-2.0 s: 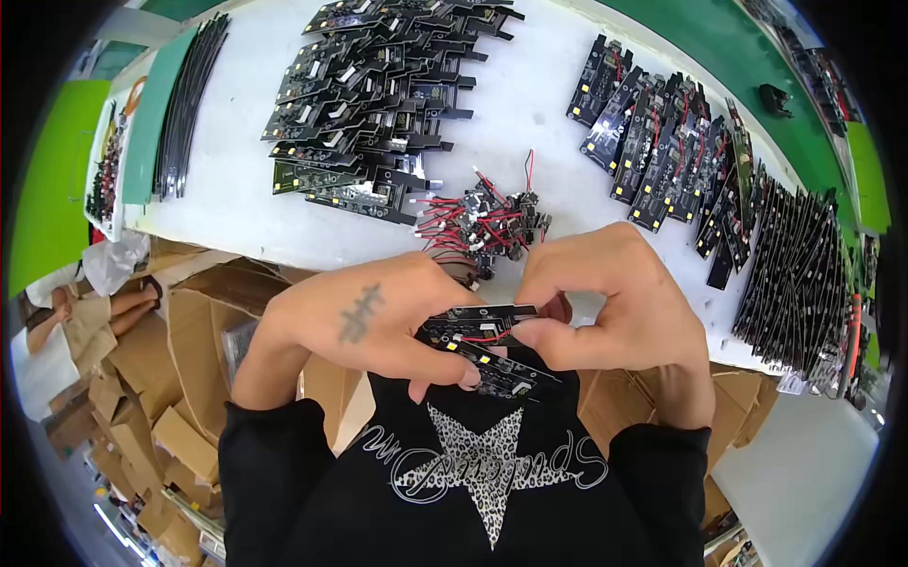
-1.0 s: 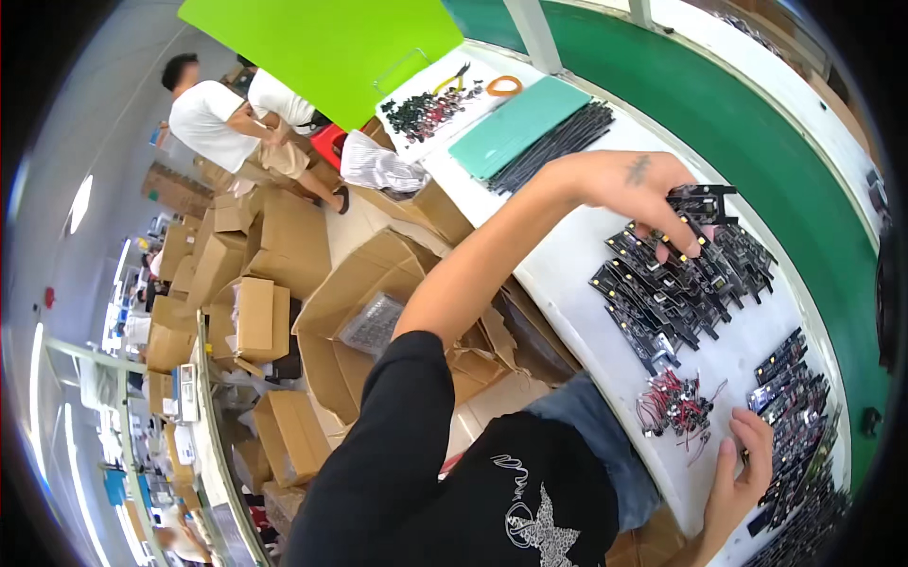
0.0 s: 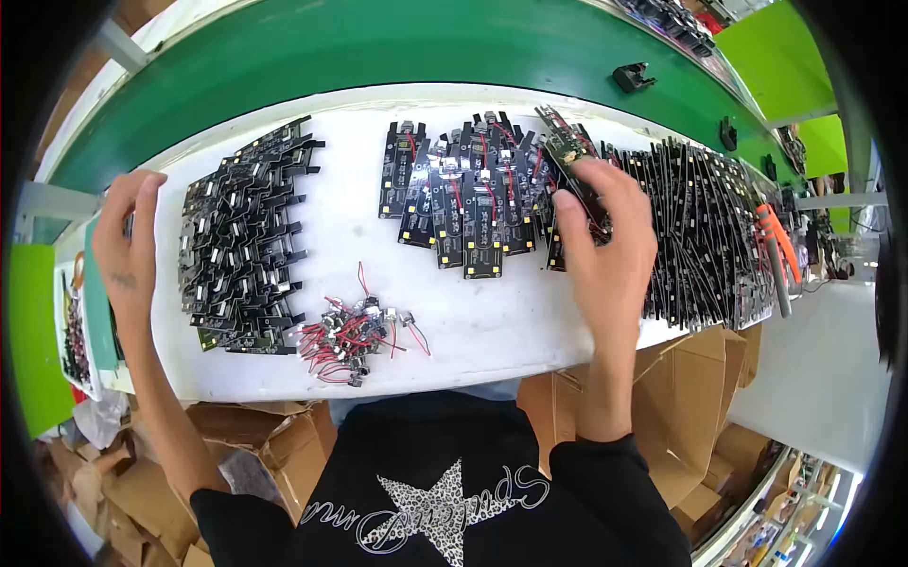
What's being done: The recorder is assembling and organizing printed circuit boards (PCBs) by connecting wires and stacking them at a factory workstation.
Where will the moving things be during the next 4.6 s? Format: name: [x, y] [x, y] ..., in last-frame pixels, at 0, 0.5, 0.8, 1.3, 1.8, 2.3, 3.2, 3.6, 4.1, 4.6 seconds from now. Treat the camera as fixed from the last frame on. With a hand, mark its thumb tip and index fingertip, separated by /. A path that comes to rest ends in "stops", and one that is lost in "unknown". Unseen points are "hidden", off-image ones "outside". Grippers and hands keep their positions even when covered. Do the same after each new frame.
black circuit board: [579, 177] [591, 172] [431, 321] [445, 317] [415, 337] [411, 377] [390, 409] [406, 428] [330, 430] [174, 235]
black circuit board: hidden hidden hidden [519, 313] [449, 359] [438, 405] [413, 436] [426, 452] [364, 442] [199, 276]
red wire with connector: hidden hidden hidden hidden [491, 356] [477, 413] [389, 346] [389, 346] hidden hidden
red wire with connector: hidden hidden [430, 294] [441, 289] [429, 332] [433, 372] [413, 407] [421, 440] [413, 304] hidden
left hand: [150, 183]/[156, 184] [481, 359]/[468, 264] [458, 305]/[491, 276] [438, 288]/[466, 247] [453, 386]/[463, 345] [433, 432]/[448, 398] [408, 458]/[427, 438] [405, 468]/[422, 457] [341, 466]/[361, 436] [185, 305]/[192, 226]
right hand: [565, 199]/[584, 167] [600, 210]/[603, 184] [565, 273]/[571, 247] [505, 319]/[534, 249] [518, 331]/[518, 315] [504, 408]/[508, 389] [425, 418]/[425, 395] [440, 429]/[437, 419] [444, 316]/[428, 291] [457, 313]/[440, 286]

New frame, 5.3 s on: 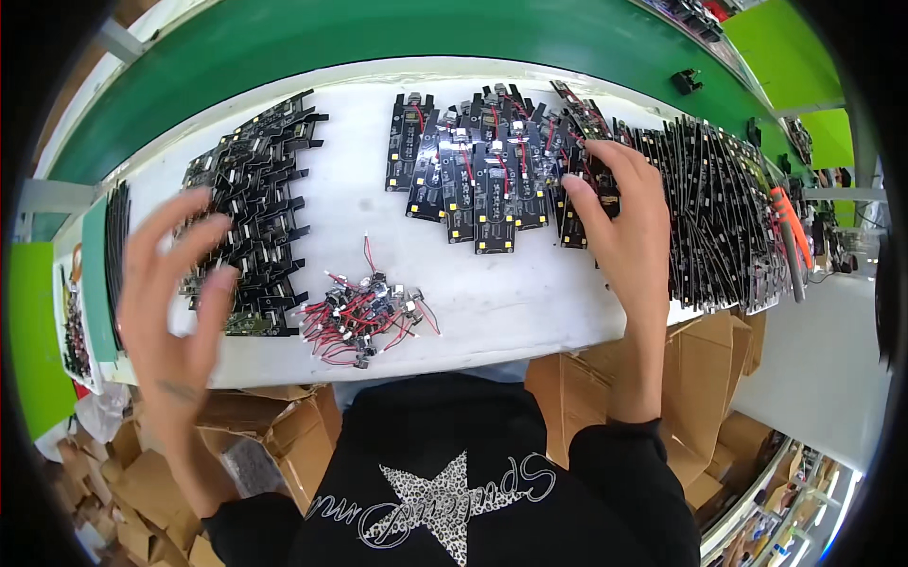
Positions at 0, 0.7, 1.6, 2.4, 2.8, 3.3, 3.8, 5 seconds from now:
pair of black circuit boards: hidden [525, 168] [475, 305] [449, 369] [435, 385] [445, 412] [373, 416] hidden
red wire with connector: hidden hidden [527, 303] [517, 407] hidden hidden hidden hidden
red wire with connector: hidden hidden [483, 283] [461, 346] [467, 365] [470, 418] [448, 273] hidden
left hand: [213, 272]/[218, 222] [529, 372]/[558, 330] [481, 337]/[495, 324] [436, 405]/[454, 391] [425, 426]/[433, 430] [430, 444]/[434, 430] [366, 457]/[382, 420] [172, 243]/[166, 191]
right hand: [575, 182]/[598, 147] [522, 193]/[540, 116] [546, 274]/[538, 237] [547, 386]/[545, 373] [512, 316]/[488, 318] [487, 389]/[492, 381] [460, 287]/[445, 279] [581, 189]/[584, 171]

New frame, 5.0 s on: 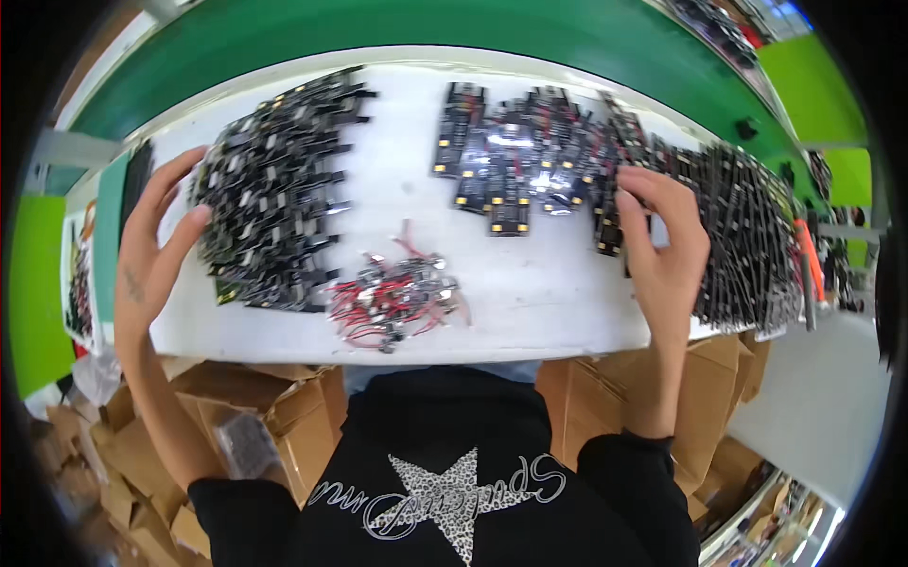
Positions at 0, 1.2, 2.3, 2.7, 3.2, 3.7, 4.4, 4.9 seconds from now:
pair of black circuit boards: hidden [557, 164] [476, 241] [461, 249] [467, 291] [464, 307] [465, 331] [412, 335]
red wire with connector: hidden hidden [525, 250] [516, 273] [512, 330] [559, 219] hidden hidden
red wire with connector: hidden hidden [499, 215] [483, 213] [503, 272] [498, 285] [506, 325] [528, 262]
left hand: [197, 205]/[197, 152] [457, 298]/[472, 236] [467, 273]/[466, 224] [452, 278]/[446, 227] [455, 318]/[465, 262] [450, 331]/[465, 279] [454, 357]/[477, 311] [382, 358]/[396, 296]
right hand: [622, 202]/[627, 185] [533, 179]/[551, 129] [550, 259]/[554, 222] [542, 273]/[549, 259] [539, 319]/[549, 315] [585, 229]/[559, 224] [531, 314]/[536, 313] [546, 249]/[527, 244]

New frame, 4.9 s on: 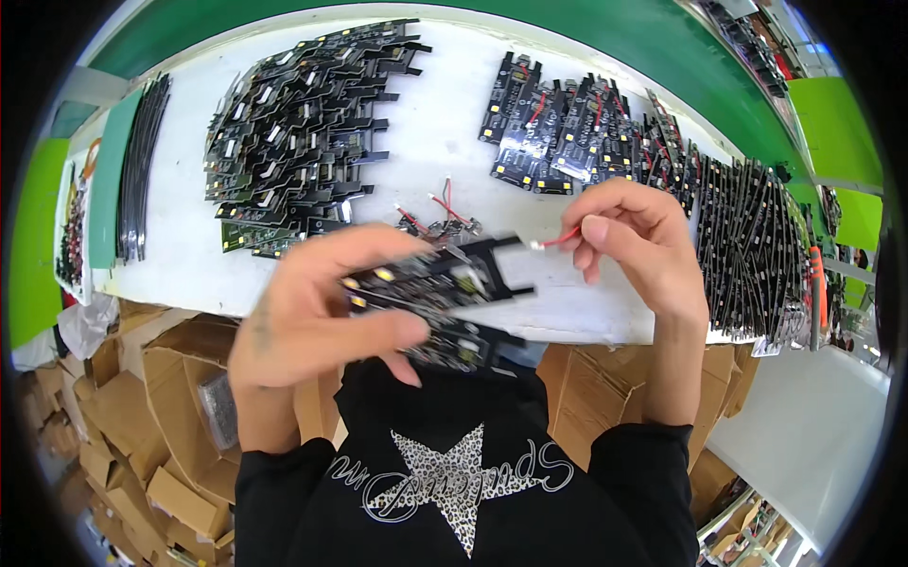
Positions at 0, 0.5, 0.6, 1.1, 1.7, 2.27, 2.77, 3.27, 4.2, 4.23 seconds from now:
pair of black circuit boards: [440, 301] [179, 158] [176, 127] [262, 35] hidden hidden hidden hidden hidden hidden
red wire with connector: [562, 238] [451, 234] hidden hidden hidden hidden hidden hidden hidden hidden
black circuit board: hidden [666, 248] [666, 248] [666, 248] [666, 248] [674, 239] [583, 265] [532, 345] [428, 335] [399, 320]
red wire with connector: hidden hidden hidden hidden hidden hidden [573, 272] [537, 349] [551, 262] [544, 244]
left hand: [406, 323]/[425, 258] [165, 182]/[169, 144] [166, 145]/[174, 112] [248, 26]/[279, 12] [287, 25]/[299, 23] [423, 268]/[440, 211] [596, 315]/[602, 254] [504, 334]/[495, 358] [389, 332]/[404, 332] [359, 321]/[381, 314]
right hand: [582, 228]/[563, 220] [480, 262]/[469, 239] [499, 249]/[492, 228] [520, 226]/[517, 210] [561, 216]/[565, 198] [656, 249]/[688, 229] [560, 330]/[581, 305] [565, 362]/[563, 331] [569, 281]/[567, 268] [564, 261]/[564, 246]

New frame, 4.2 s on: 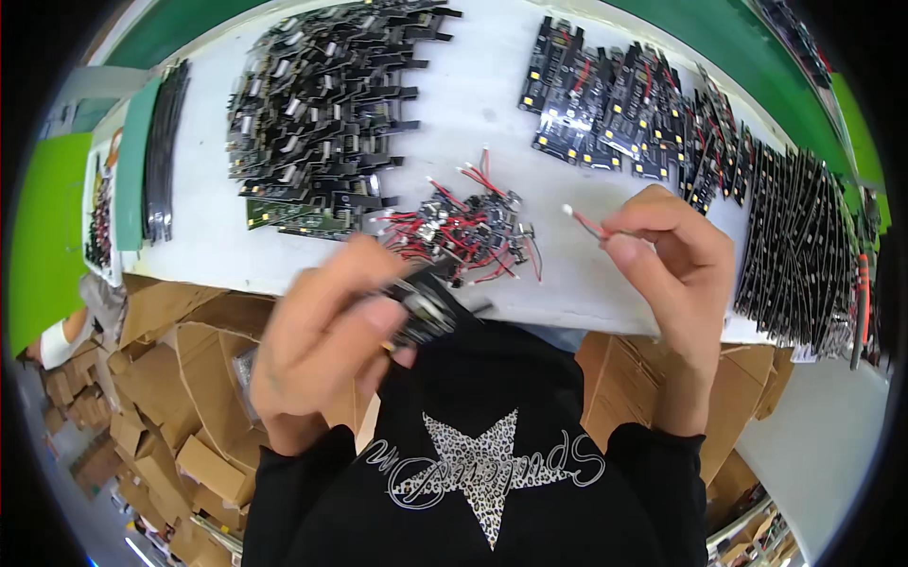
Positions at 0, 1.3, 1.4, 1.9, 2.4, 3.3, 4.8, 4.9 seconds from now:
black circuit board: [686, 191] [686, 191] [686, 191] [690, 180] [543, 278] [527, 307] hidden hidden
red wire with connector: hidden hidden hidden hidden [557, 295] [564, 352] hidden hidden
left hand: [382, 306]/[407, 298] [225, 256]/[208, 204] [222, 245]/[207, 202] [335, 277]/[303, 200] [524, 285]/[578, 166] [476, 314]/[562, 240] [228, 104]/[227, 68] [217, 118]/[213, 80]
right hand: [608, 246]/[609, 229] [697, 216]/[721, 193] [689, 217]/[725, 199] [686, 222]/[697, 224] [586, 318]/[596, 273] [593, 341]/[583, 334] [676, 181]/[710, 172] [670, 183]/[703, 169]

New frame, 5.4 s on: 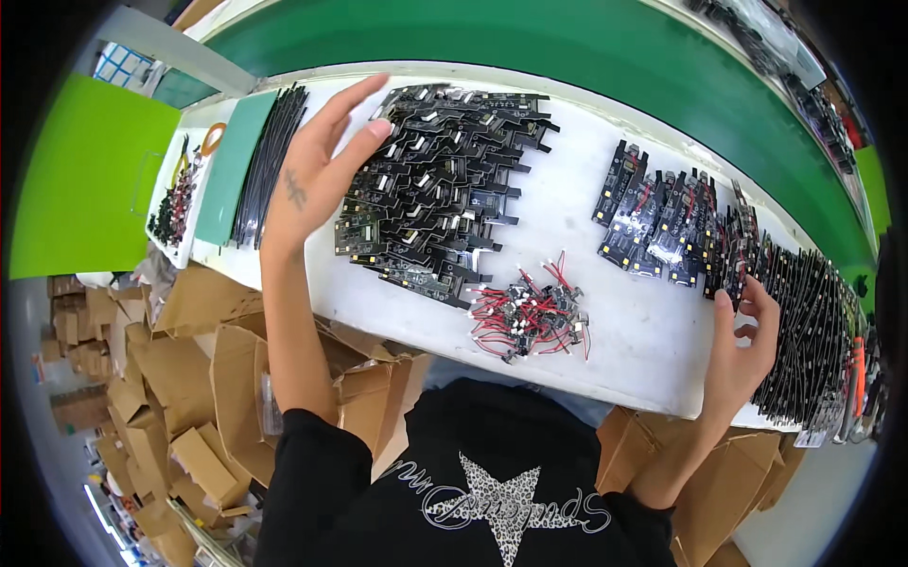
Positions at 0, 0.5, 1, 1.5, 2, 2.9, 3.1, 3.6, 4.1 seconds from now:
black circuit board: [735, 266] [572, 322] [586, 349] [580, 374] [387, 291] hidden hidden hidden hidden
red wire with connector: hidden hidden [589, 357] [571, 383] [586, 311] hidden hidden hidden hidden
pair of black circuit boards: hidden hidden hidden hidden hidden hidden [748, 235] [756, 232] [619, 282]
left hand: [383, 121]/[387, 83] [598, 360]/[553, 234] [547, 365]/[604, 318] [544, 386]/[599, 351] [412, 311]/[404, 222] [362, 102]/[385, 82] [352, 98]/[376, 82] [624, 377]/[649, 302] [625, 338]/[634, 284]
right hand: [722, 295]/[745, 280] [559, 360]/[588, 336] [603, 371]/[612, 347] [593, 386]/[607, 377] [597, 327]/[603, 306] [714, 302]/[723, 287] [746, 270]/[762, 259] [768, 256]/[773, 246] [616, 385]/[633, 359]

